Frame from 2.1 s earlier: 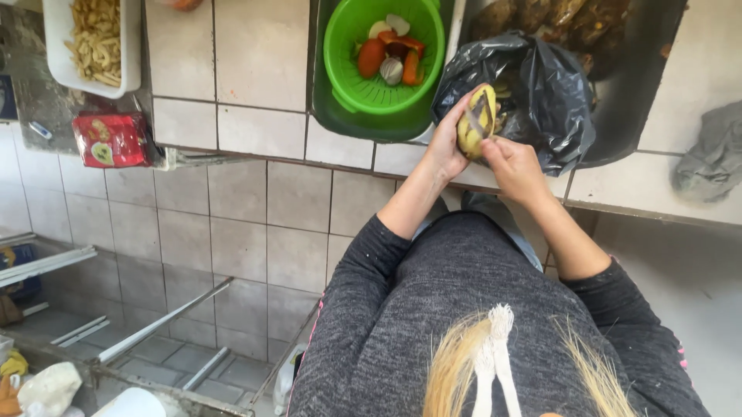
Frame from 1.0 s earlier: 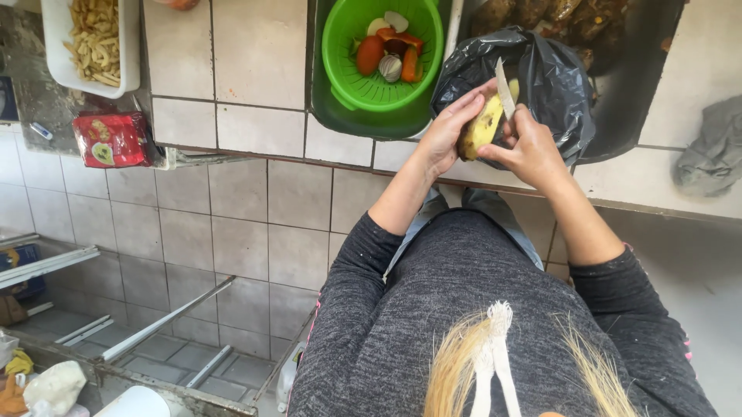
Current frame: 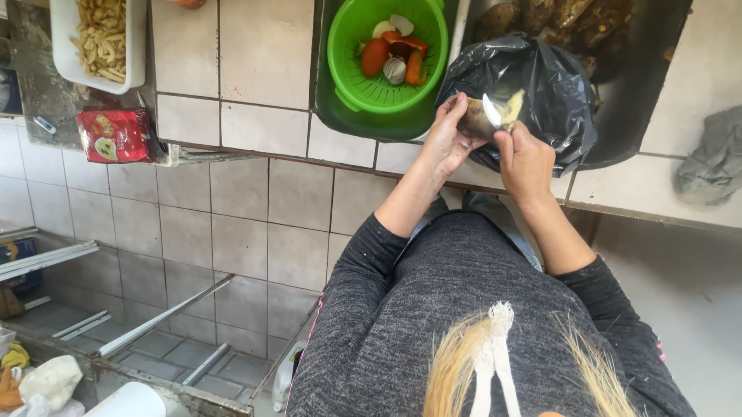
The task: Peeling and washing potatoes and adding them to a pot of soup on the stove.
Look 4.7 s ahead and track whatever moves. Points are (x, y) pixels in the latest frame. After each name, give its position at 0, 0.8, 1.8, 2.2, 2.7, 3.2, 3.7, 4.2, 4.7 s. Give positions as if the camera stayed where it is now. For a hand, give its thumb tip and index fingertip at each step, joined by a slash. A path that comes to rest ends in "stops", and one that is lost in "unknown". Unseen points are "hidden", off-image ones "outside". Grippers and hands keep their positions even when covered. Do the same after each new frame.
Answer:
potato: (482, 118) (488, 115) (488, 116) (485, 122) (490, 131) (488, 121) (483, 118) (488, 114) (482, 125)
small paring knife: (493, 114) (508, 89) (473, 123) (510, 110) (506, 96) (497, 106) (496, 118) (473, 133) (517, 94)
left hand: (460, 95)/(465, 94) (486, 126)/(471, 118) (466, 93)/(487, 94) (480, 91)/(501, 83) (491, 105)/(515, 97) (487, 90)/(504, 77) (474, 88)/(499, 81) (472, 89)/(498, 80) (481, 96)/(501, 102)
right hand: (497, 130)/(506, 130) (496, 124)/(505, 131) (471, 145)/(491, 140) (500, 134)/(506, 142) (486, 155)/(519, 143) (475, 153)/(508, 133) (482, 146)/(499, 147) (473, 150)/(495, 151) (491, 141)/(519, 134)

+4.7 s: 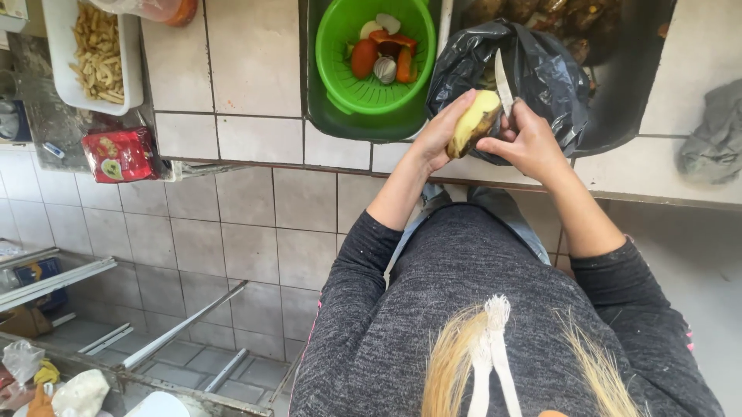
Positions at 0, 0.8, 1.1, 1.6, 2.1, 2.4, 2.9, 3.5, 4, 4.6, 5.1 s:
potato: (473, 123) (477, 116) (476, 118) (470, 118) (471, 100) (478, 54) outside outside outside outside outside
small paring knife: (504, 89) (470, 120) (473, 118) (499, 90) (455, 134) (566, 23) outside outside hidden hidden hidden
left hand: (469, 93)/(490, 98) (467, 87)/(485, 89) (465, 86)/(482, 89) (464, 85)/(493, 93) (455, 73)/(483, 79) (472, 21)/(500, 28) outside outside outside outside outside
right hand: (482, 138)/(510, 130) (467, 159)/(496, 141) (463, 161)/(495, 147) (479, 134)/(501, 133) (466, 145)/(482, 147) (577, 41)/(577, 69) outside outside outside outside outside

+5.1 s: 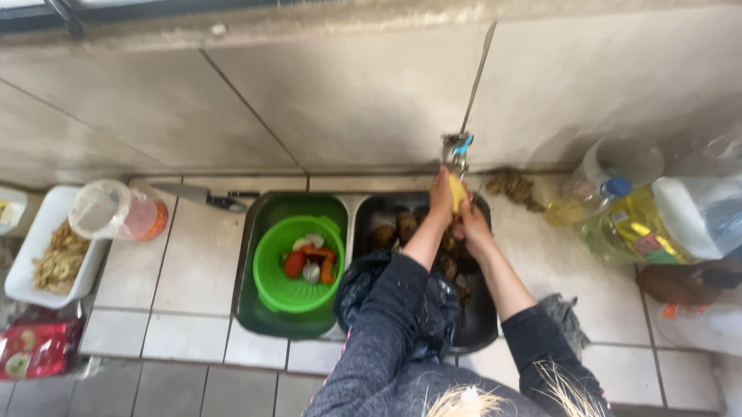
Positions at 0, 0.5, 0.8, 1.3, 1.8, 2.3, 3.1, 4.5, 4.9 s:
potato: (456, 192) (451, 193) (455, 203) (447, 204) (435, 218) (367, 233) (369, 264) (360, 315) (340, 334)
small paring knife: hidden (498, 179) (525, 180) (457, 204) (426, 228) (397, 300) (473, 192) (422, 231) (446, 264)
left hand: (446, 168)/(458, 176) (447, 181)/(453, 179) (451, 189)/(456, 185) (440, 191)/(453, 194) (420, 206)/(433, 206) (366, 226)/(369, 217) (378, 261)/(370, 246) (368, 329)/(366, 302) (348, 343)/(348, 316)
right hand: (467, 198)/(455, 204) (482, 194)/(487, 193) (458, 164)/(463, 143) (445, 229)/(467, 224) (430, 239)/(444, 240) (404, 310)/(420, 302) (469, 196)/(486, 190) (426, 239)/(427, 233) (460, 282)/(465, 274)

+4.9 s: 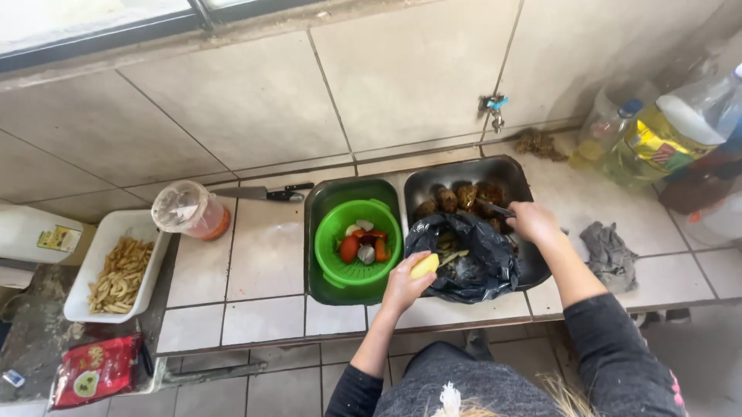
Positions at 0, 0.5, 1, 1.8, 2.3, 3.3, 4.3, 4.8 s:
potato: (424, 266) (421, 280) (402, 314) outside outside outside outside outside
small paring knife: (496, 210) (548, 237) (544, 220) (284, 337) (11, 393) outside outside outside
left hand: (434, 272)/(428, 250) (432, 283)/(425, 265) (411, 313)/(400, 294) outside outside outside outside outside
right hand: (512, 221)/(515, 216) (545, 231)/(547, 229) (556, 231)/(564, 228) (294, 346)/(302, 338) (41, 393)/(50, 382) outside outside outside

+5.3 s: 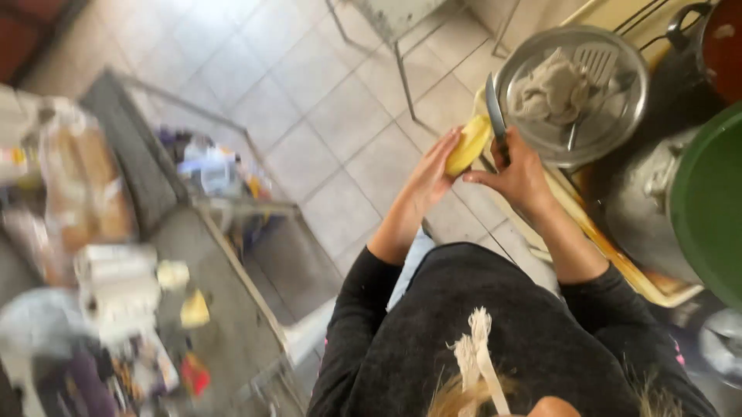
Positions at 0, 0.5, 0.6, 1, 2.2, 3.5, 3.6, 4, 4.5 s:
potato: (468, 145) (507, 46) (515, 27) outside (717, 5) (669, 39) (668, 40) (594, 115) (577, 339)
small paring knife: (496, 116) (546, 7) outside outside outside (731, 1) (731, 3) (634, 172) outside
left hand: (452, 145)/(464, 141) (497, 27)/(515, 33) (509, 2)/(527, 10) outside outside (646, 37)/(661, 64) (640, 37)/(658, 67) (579, 104)/(589, 131) (553, 338)/(573, 350)
right hand: (466, 180)/(500, 156) (475, 72)/(525, 53) (480, 51)/(535, 17) (521, 1)/outside outside/(636, 23) (663, 7)/(711, 28) (659, 7)/(709, 29) (585, 162)/(602, 165) (498, 400)/(499, 403)

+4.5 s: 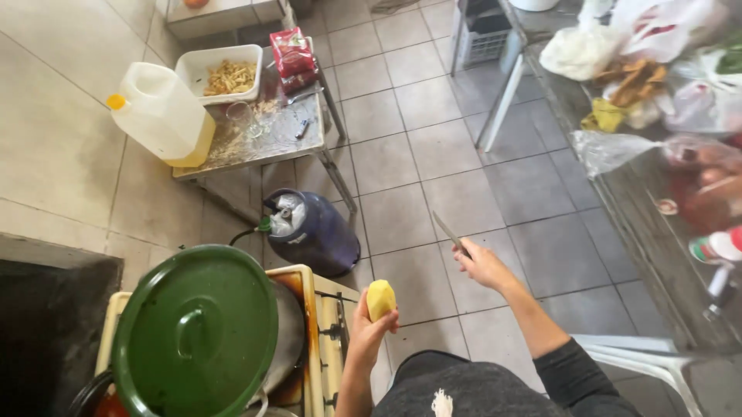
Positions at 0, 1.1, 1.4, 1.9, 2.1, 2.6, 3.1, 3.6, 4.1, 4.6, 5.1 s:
potato: (380, 300) outside outside outside outside outside outside outside outside outside outside
small paring knife: (451, 235) (482, 93) outside outside outside outside outside outside outside outside outside
left hand: (398, 310)/(387, 291) outside outside outside outside outside outside outside outside outside outside
right hand: (457, 252)/(456, 248) (476, 101)/(480, 108) outside outside outside outside outside outside unknown

